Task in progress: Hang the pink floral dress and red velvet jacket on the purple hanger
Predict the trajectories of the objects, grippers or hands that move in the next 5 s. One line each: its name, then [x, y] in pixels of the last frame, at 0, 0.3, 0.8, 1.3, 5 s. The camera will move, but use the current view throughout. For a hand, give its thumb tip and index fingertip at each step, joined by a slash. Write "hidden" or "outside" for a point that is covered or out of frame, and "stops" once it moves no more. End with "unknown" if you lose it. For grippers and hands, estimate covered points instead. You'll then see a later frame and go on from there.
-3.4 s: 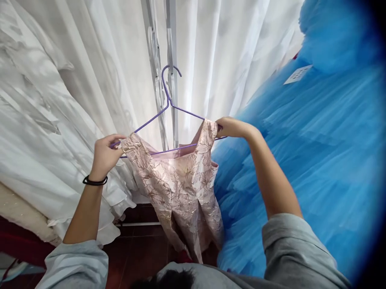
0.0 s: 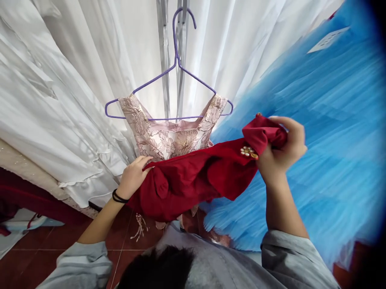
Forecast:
red velvet jacket: [193, 178] [187, 177] [125, 224] [78, 144] [155, 132]
left hand: [146, 166]/[152, 161] [152, 169]/[152, 174] [115, 191]/[124, 183] [37, 114]/[35, 118] [156, 93]/[145, 101]
right hand: [262, 139]/[263, 121] [226, 149]/[240, 122] [124, 190]/[111, 186] unknown

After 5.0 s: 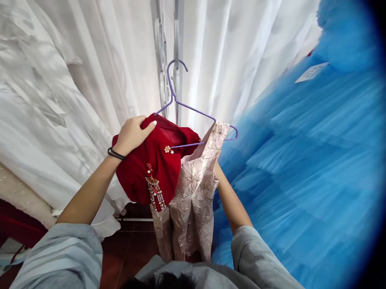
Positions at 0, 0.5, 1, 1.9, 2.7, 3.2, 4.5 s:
red velvet jacket: [151, 161] [148, 165] [152, 163] [163, 157] [174, 156] [176, 154] [175, 160]
left hand: [155, 122]/[144, 129] [153, 122]/[144, 129] [154, 123]/[145, 131] [153, 126]/[150, 124] [175, 128]/[170, 136] [178, 126]/[175, 134] [155, 119]/[149, 125]

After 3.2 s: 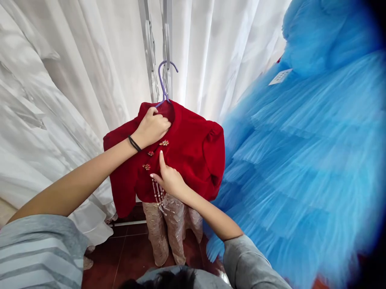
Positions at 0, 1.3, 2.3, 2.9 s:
red velvet jacket: [169, 153] [166, 158] [163, 162] [168, 151]
left hand: [170, 125]/[167, 133] [148, 119]/[141, 125] [166, 132]/[166, 133] [162, 155]/[160, 154]
right hand: [151, 175]/[160, 152] [191, 111]/[189, 115] [168, 155]/[168, 141] [187, 187]/[191, 178]

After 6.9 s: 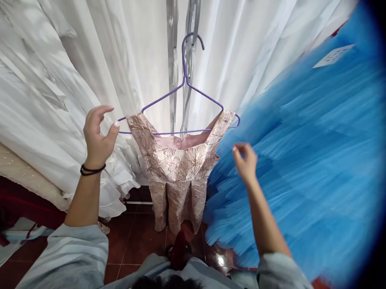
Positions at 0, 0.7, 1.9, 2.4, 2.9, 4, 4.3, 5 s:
pink floral dress: [179, 173] [182, 181] hidden hidden [177, 234] [185, 184] [192, 175] [185, 182]
left hand: [121, 124]/[113, 108] [117, 122]/[121, 129] unknown
right hand: [232, 140]/[232, 135] [239, 115]/[236, 115] unknown

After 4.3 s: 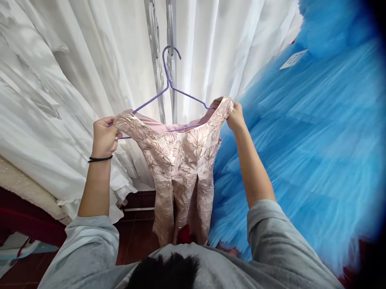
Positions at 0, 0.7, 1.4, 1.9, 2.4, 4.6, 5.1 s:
pink floral dress: [181, 169] [175, 176] [172, 175] stops
red velvet jacket: [184, 235] [184, 235] [184, 235] [178, 226] [177, 224] [92, 154] [144, 156]
left hand: [130, 119]/[121, 123] [120, 113]/[116, 115] unknown
right hand: [219, 101]/[218, 105] [213, 116]/[209, 118] unknown

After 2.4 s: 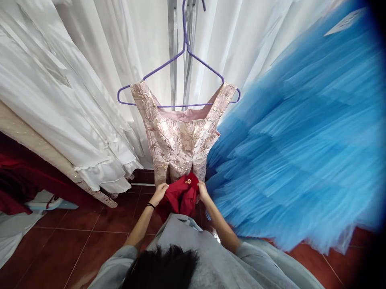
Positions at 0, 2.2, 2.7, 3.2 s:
red velvet jacket: [180, 197] [104, 123] [154, 129] [159, 127]
left hand: [174, 185]/[170, 191] [42, 81]/[53, 94] [175, 74]/[174, 80] [136, 123]/[123, 115]
right hand: [191, 184]/[191, 186] [116, 69]/[116, 66] [150, 37]/[170, 34] unknown

